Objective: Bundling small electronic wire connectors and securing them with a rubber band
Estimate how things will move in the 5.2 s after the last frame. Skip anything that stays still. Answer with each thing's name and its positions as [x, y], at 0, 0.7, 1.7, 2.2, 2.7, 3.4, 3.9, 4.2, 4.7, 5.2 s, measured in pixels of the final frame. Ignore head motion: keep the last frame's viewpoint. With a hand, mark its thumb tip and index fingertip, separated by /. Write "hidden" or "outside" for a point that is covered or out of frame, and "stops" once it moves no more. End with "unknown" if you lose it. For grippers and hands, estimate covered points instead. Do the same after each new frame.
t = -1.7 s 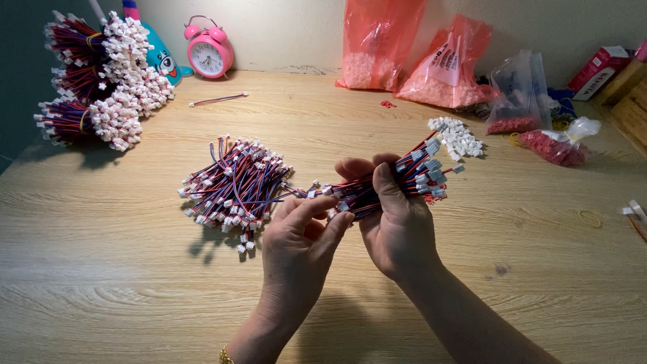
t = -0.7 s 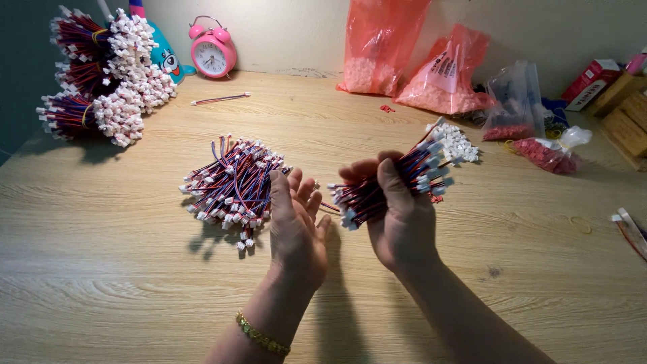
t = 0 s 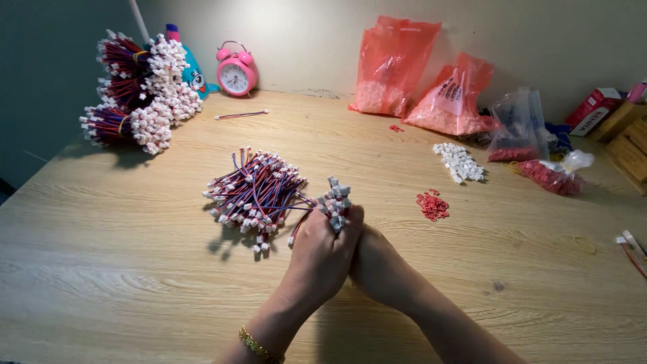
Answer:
bundle of connector wires: [335, 210] [327, 294] [282, 234] [178, 234] [177, 167] [283, 193] [234, 194] [241, 201] [251, 198] [256, 194]
loose pile of connector wires: [256, 192] [256, 192] [256, 192] [256, 192] [256, 192] [323, 178] [320, 136] [306, 135] stops
few connector wires: hidden hidden hidden hidden hidden [255, 173] [278, 176] [275, 183] [274, 168] [270, 176]
left hand: [357, 208]/[353, 225] [349, 257]/[359, 252] [270, 200]/[266, 199] [131, 206]/[165, 218] [203, 154]/[188, 169] [307, 188]/[307, 199] [242, 158]/[258, 170] [243, 165]/[260, 176] [263, 163]/[268, 168] [259, 164]/[274, 168]
right hand: [305, 247]/[300, 232] [314, 206]/[285, 211] [371, 202]/[339, 206] [383, 180]/[368, 175] [324, 216]/[331, 195] [330, 168]/[326, 167] [302, 177]/[299, 165] [292, 179]/[301, 179] [296, 179]/[302, 180] [285, 191]/[292, 188]

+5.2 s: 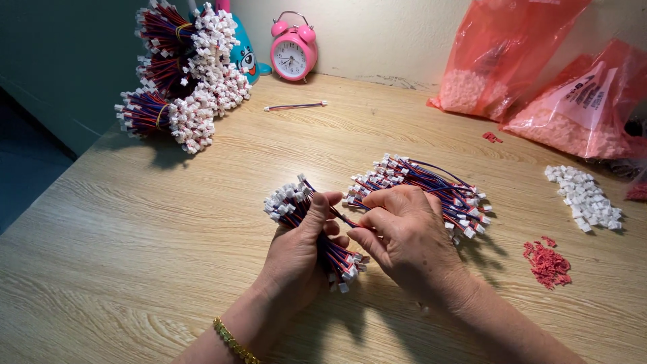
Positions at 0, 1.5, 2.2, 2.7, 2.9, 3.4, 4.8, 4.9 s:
bundle of connector wires: [313, 233] [313, 244] [326, 252] [336, 267] [312, 247] [312, 248] [291, 232] [287, 228]
few connector wires: [334, 210] [349, 243] [348, 240] hidden hidden hidden hidden hidden
left hand: [321, 195]/[338, 196] [322, 201]/[336, 205] [335, 212]/[356, 210] [349, 226]/[360, 277] [315, 197]/[334, 211] [314, 197]/[334, 212] [290, 181]/[311, 193] [287, 177]/[308, 188]
right hand: [352, 234]/[361, 229] [364, 271]/[361, 268] [347, 246]/[343, 232] [347, 215]/[325, 210] [421, 159]/[417, 149] [431, 186]/[432, 185] [402, 201]/[392, 212] [408, 195]/[390, 211]

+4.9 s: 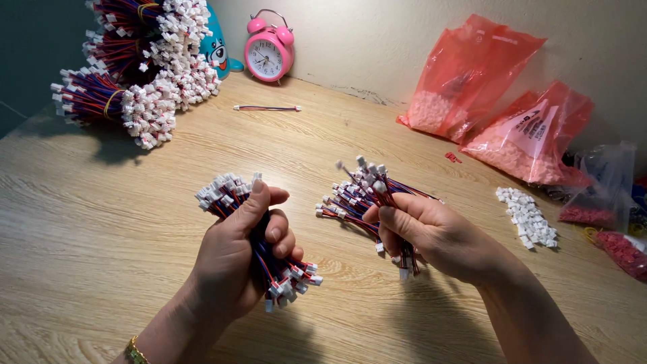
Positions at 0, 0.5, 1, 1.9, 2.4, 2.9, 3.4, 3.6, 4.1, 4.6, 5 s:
bundle of connector wires: [258, 239] [285, 255] [271, 247] [266, 240] [299, 250] [266, 230] [273, 245] stops
small bunch of connector wires: [386, 210] [336, 261] [333, 267] [361, 223] [324, 228] hidden hidden hidden hidden hidden hidden
small bunch of connector wires: hidden hidden hidden hidden hidden hidden hidden hidden hidden [380, 190] [415, 170]
left hand: [261, 183]/[283, 196] [313, 217]/[328, 240] [295, 206]/[313, 227] [296, 201]/[304, 213] [325, 240]/[315, 248] [276, 195]/[287, 190] [294, 204]/[303, 212] stops
right hand: [384, 209]/[365, 224] [328, 272]/[340, 273] [320, 275]/[326, 289] [351, 194]/[336, 195] [312, 206]/[298, 196] [382, 196]/[379, 188] [307, 214]/[347, 224] [338, 220]/[352, 228] [375, 234]/[389, 221] [375, 201]/[390, 210] [406, 171]/[400, 193]

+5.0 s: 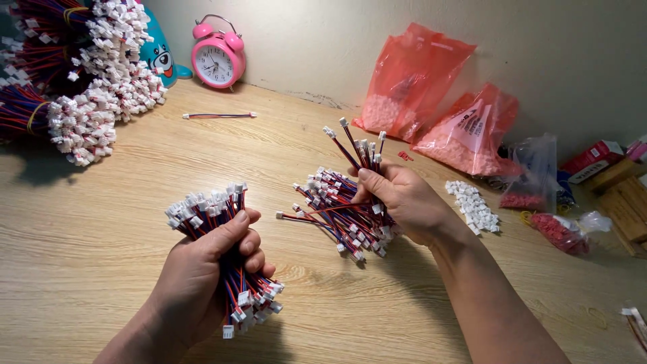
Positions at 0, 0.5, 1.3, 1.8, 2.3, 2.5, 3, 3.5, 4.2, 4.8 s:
bundle of connector wires: [227, 258] [229, 258] [209, 243] [245, 263] [226, 246] [244, 251] [246, 246] [214, 237] stops
small bunch of connector wires: [368, 170] [374, 164] [314, 231] [293, 262] [331, 218] [313, 219] hidden hidden hidden hidden
left hand: [246, 213]/[256, 217] [249, 212]/[259, 217] [230, 199]/[248, 200] [274, 225]/[276, 240] [243, 204]/[258, 203] [273, 218]/[280, 213] [264, 220]/[273, 224] [223, 197]/[228, 199] stops
right hand: [360, 171]/[356, 193] [368, 169]/[360, 177] [308, 238]/[327, 249] [301, 260]/[302, 264] [309, 193]/[300, 201] [295, 176]/[286, 186] [274, 218]/[271, 179] [318, 258]/[330, 257] [317, 237]/[333, 230] [345, 203]/[343, 209]

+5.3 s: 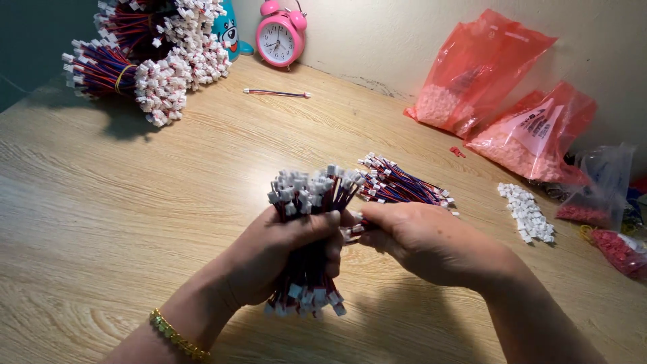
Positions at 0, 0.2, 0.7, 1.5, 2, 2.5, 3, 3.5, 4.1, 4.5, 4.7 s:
bundle of connector wires: [308, 241] [272, 204] [293, 219] [312, 212] [318, 218] [318, 230] [313, 236] [276, 210] [283, 214] stops
small bunch of connector wires: [356, 227] [390, 221] [355, 218] [344, 186] [351, 181] hidden hidden hidden hidden hidden hidden
small bunch of connector wires: hidden hidden hidden hidden hidden hidden hidden hidden hidden [426, 153] [421, 172]
left hand: [340, 219]/[351, 225] [288, 172]/[307, 177] [317, 193]/[328, 198] [338, 208]/[330, 225] [346, 210]/[338, 220] [338, 210]/[349, 202] [336, 214]/[340, 206] [296, 180]/[297, 174] [306, 185]/[305, 177] [306, 186]/[311, 180] [306, 184]/[311, 181]
right hand: [351, 240]/[359, 245] [385, 237]/[381, 240] [353, 238]/[358, 237] [336, 178]/[321, 177] [348, 171]/[321, 161] [394, 116]/[359, 81] [358, 115]/[333, 102] [379, 228]/[397, 194] [400, 202]/[408, 202] [427, 169]/[422, 181] [424, 186]/[413, 198]

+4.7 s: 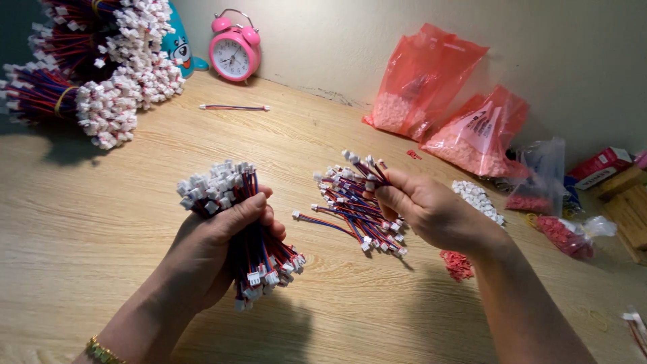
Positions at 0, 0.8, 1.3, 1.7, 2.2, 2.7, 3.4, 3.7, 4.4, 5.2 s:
bundle of connector wires: [243, 233] [244, 232] [262, 236] [257, 227] [245, 225] [245, 227] [250, 230] [249, 228] [250, 234] [255, 241]
small bunch of connector wires: [372, 177] [324, 213] [325, 178] [280, 197] hidden hidden hidden hidden hidden hidden
small bunch of connector wires: hidden hidden hidden hidden hidden [365, 174] [369, 157] [371, 153] [308, 224] [311, 225]
left hand: [261, 198]/[267, 194] [267, 206]/[277, 197] [285, 213]/[289, 193] [284, 211]/[295, 212] [260, 198]/[260, 187] [263, 196]/[262, 188] [265, 200]/[266, 193] [265, 198]/[269, 187] [269, 209]/[279, 198] [277, 215]/[285, 202]
right hand: [376, 191]/[368, 203] [328, 227]/[343, 231] [315, 178]/[304, 174] [277, 196]/[268, 167] [388, 173]/[402, 165] [374, 180]/[378, 185] [381, 174]/[390, 179] [372, 169]/[389, 185] [318, 234]/[326, 226] [313, 234]/[322, 239]

